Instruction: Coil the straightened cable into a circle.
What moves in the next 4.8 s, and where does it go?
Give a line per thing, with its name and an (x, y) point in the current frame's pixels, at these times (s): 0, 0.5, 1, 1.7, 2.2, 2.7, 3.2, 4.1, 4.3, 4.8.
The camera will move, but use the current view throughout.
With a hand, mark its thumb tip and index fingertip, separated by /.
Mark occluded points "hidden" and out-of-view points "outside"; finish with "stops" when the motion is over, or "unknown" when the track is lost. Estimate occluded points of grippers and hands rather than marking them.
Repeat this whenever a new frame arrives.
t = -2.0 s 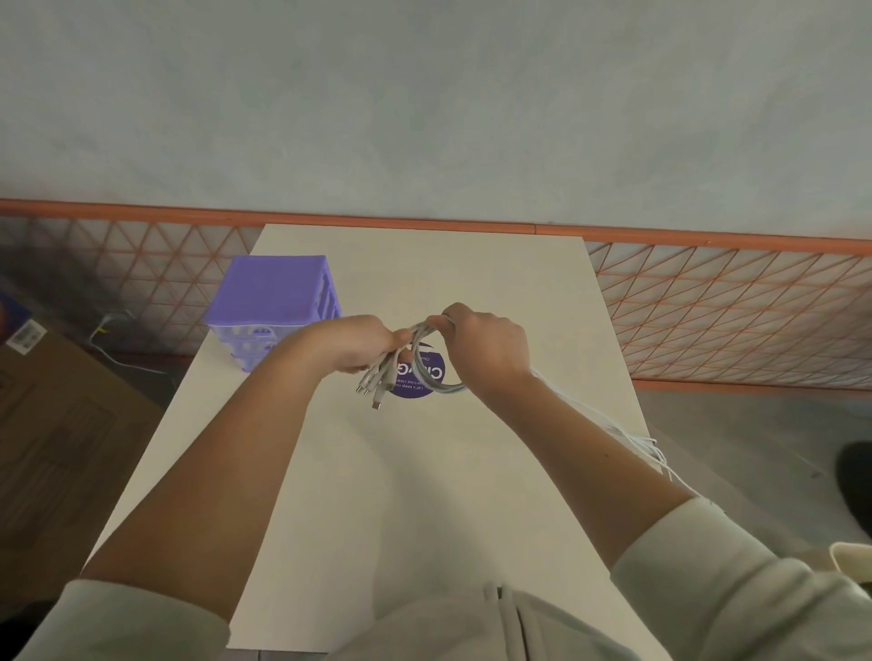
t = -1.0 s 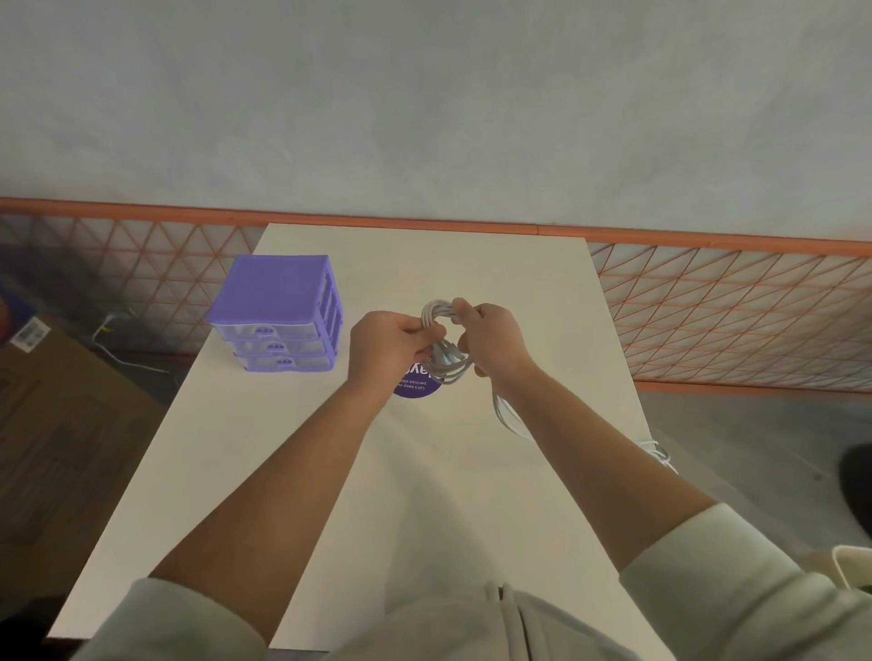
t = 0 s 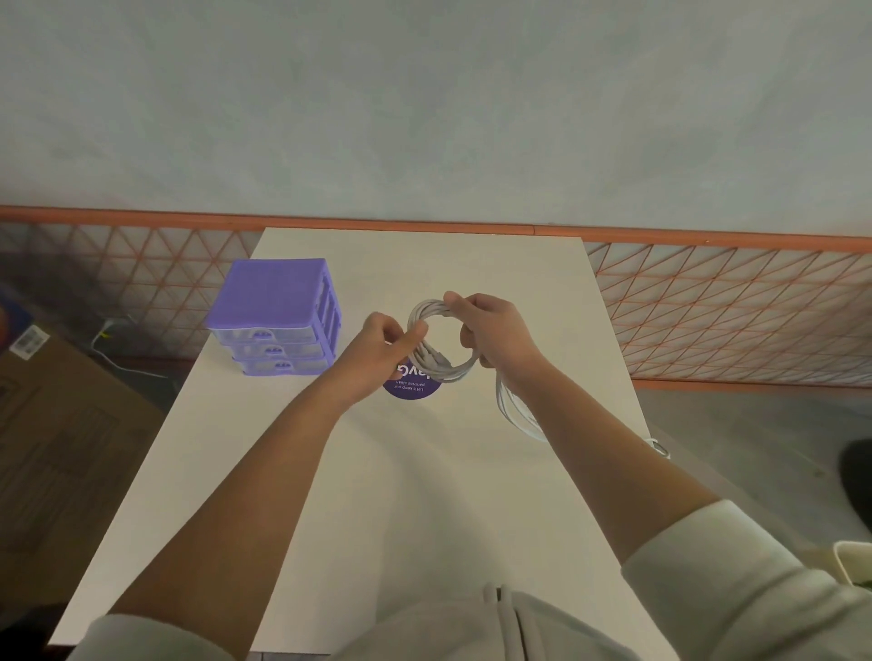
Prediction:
bundle of white charging cables: (439, 348) (437, 360) (443, 365) (437, 360) (437, 365) (437, 361) (435, 368) (437, 372) (433, 359) (421, 349)
left hand: (425, 321)/(408, 339) (426, 365)/(426, 361) (436, 362)/(442, 365) (429, 327)/(440, 351) (433, 336)/(439, 366) (426, 375)/(432, 366) (434, 343)/(436, 369) (432, 320)/(426, 363) (408, 306)/(409, 350) (387, 301)/(397, 344)
right hand: (448, 290)/(453, 320) (431, 314)/(446, 341) (444, 310)/(470, 338) (436, 301)/(453, 333) (438, 306)/(459, 338) (434, 306)/(454, 337) (441, 313)/(444, 347) (449, 300)/(458, 354) (469, 305)/(452, 346) (499, 351)/(494, 351)

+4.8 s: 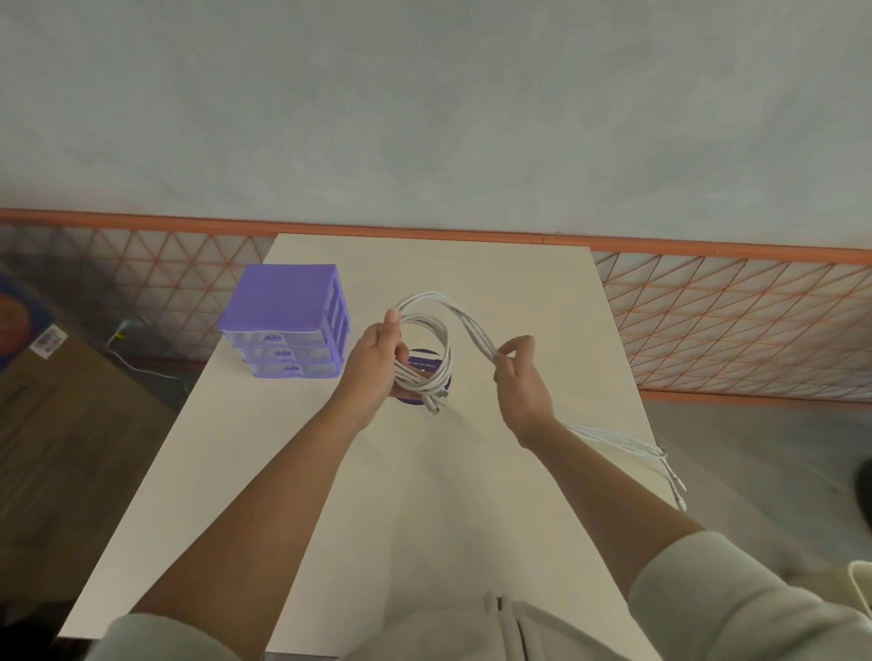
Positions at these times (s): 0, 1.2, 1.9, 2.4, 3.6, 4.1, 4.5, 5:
bundle of white charging cables: (428, 354) (411, 345) (414, 356) (412, 356) (401, 373) (411, 367) (398, 349) (390, 352)
left hand: (395, 306)/(404, 348) (386, 296)/(402, 320) (392, 302)/(402, 335) (401, 311)/(387, 335) (373, 322)/(372, 355) (384, 317)/(379, 346) (361, 301)/(353, 327) (355, 332)/(342, 356)
right hand: (505, 357)/(500, 358) (412, 352)/(427, 351) (422, 324)/(420, 341) (413, 333)/(419, 364) (397, 360)/(411, 373) (421, 325)/(414, 330) (401, 359)/(400, 364) (474, 255)/(447, 283)

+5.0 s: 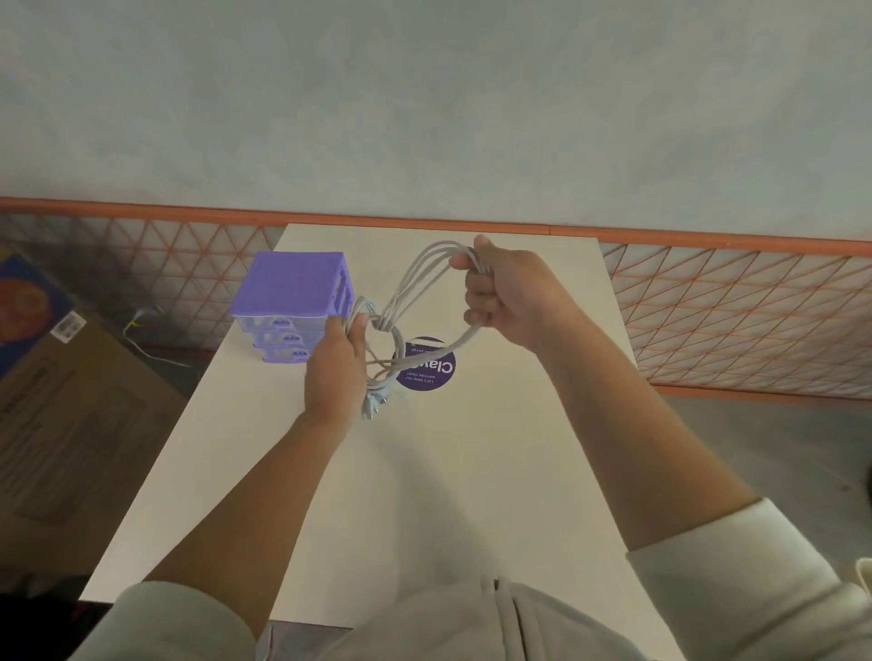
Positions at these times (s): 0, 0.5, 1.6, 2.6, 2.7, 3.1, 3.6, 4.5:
bundle of white charging cables: (394, 334) (385, 330) (390, 345) (382, 328) (380, 327) (368, 325) (389, 334) (408, 338)
left hand: (360, 315)/(348, 339) (346, 313)/(330, 330) (354, 290)/(350, 315) (357, 268)/(376, 305) (355, 271)/(363, 305) (333, 268)/(344, 302) (357, 305)/(370, 320) (394, 294)/(397, 324)
right hand: (476, 238)/(449, 265) (486, 220)/(465, 248) (393, 328)/(392, 384) (408, 331)/(404, 366) (406, 333)/(405, 369) (401, 345)/(407, 379) (445, 342)/(438, 349) (438, 311)/(438, 326)

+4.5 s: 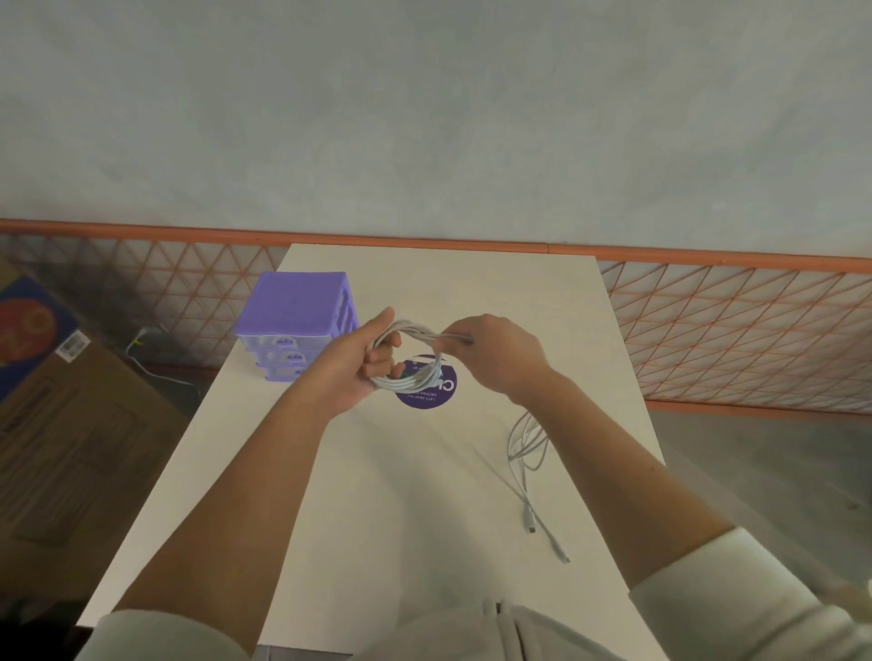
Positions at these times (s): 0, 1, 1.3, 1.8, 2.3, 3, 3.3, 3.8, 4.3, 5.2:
bundle of white charging cables: (410, 357) (428, 388) (432, 348) (442, 344) (429, 346) (434, 353) (438, 353) (435, 357) (426, 350) (402, 345)
left hand: (396, 314)/(399, 344) (439, 327)/(428, 373) (417, 289)/(408, 335) (422, 294)/(437, 330) (412, 296)/(420, 336) (420, 299)/(437, 337) (422, 304)/(448, 334) (421, 304)/(438, 338) (419, 304)/(422, 334) (392, 316)/(386, 338)
right hand: (439, 331)/(440, 345) (435, 283)/(489, 325) (500, 286)/(487, 352) (460, 350)/(454, 360) (451, 359)/(435, 362) (424, 351)/(442, 355) (427, 344)/(438, 353) (443, 339)/(443, 350) (440, 336)/(439, 346) (489, 317)/(501, 303)

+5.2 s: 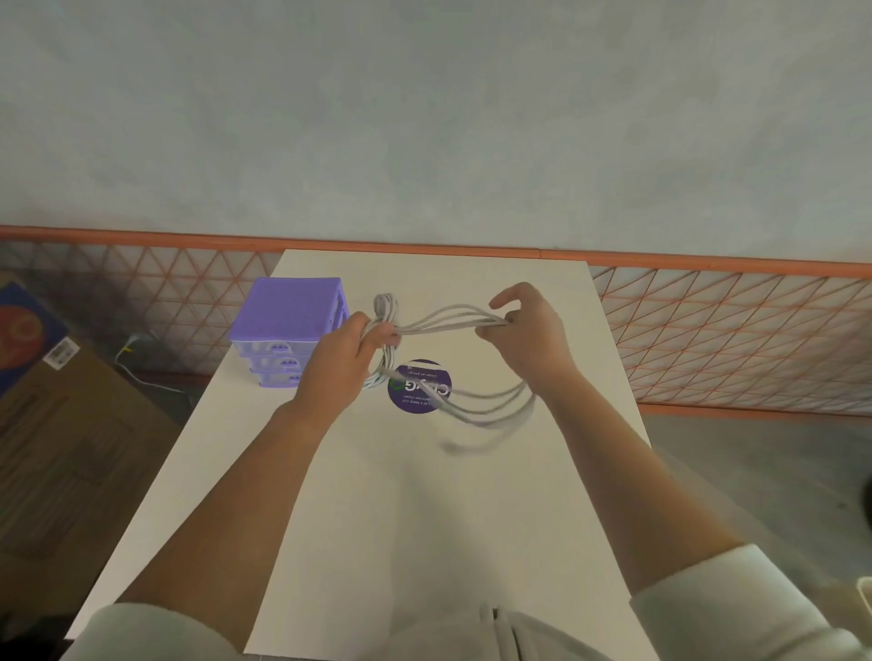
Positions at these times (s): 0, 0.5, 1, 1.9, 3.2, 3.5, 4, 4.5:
bundle of white charging cables: (398, 349) (400, 352) (414, 362) (417, 361) (415, 360) (413, 355) (424, 353) (443, 377)
left hand: (388, 321)/(382, 343) (368, 310)/(393, 327) (392, 319)/(415, 348) (395, 315)/(395, 348) (399, 313)/(400, 342) (396, 303)/(398, 337) (401, 313)/(423, 343) (427, 347)/(423, 348)
right hand: (483, 321)/(495, 307) (443, 399)/(464, 407) (434, 350)/(443, 375) (446, 364)/(454, 384) (431, 344)/(445, 349) (444, 326)/(459, 327) (448, 318)/(446, 346) (448, 304)/(470, 356)

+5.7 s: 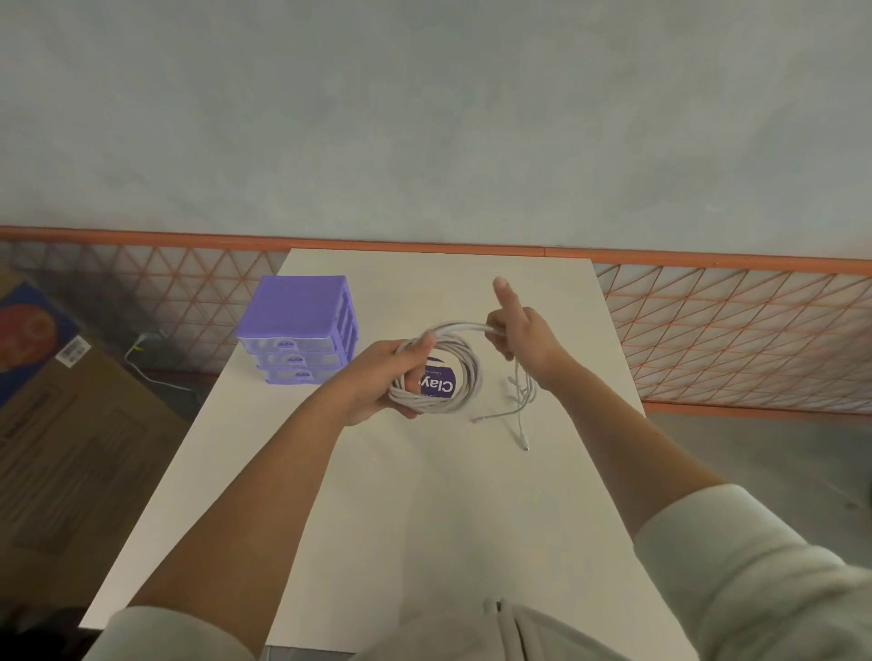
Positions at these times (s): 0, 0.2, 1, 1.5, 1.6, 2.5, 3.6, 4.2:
bundle of white charging cables: (440, 371) (425, 352) (434, 342) (459, 363) (459, 363) (445, 345) (389, 318) (415, 322)
left hand: (436, 334)/(412, 378) (403, 308)/(390, 354) (399, 308)/(395, 356) (439, 324)/(460, 379) (436, 326)/(460, 377) (424, 313)/(424, 354) (360, 291)/(361, 334) (392, 297)/(397, 322)
right hand: (495, 281)/(500, 344) (489, 335)/(484, 338) (515, 357)/(498, 380) (494, 321)/(485, 344) (488, 317)/(481, 342) (466, 317)/(452, 352) (425, 372)/(449, 397) (425, 356)/(427, 365)

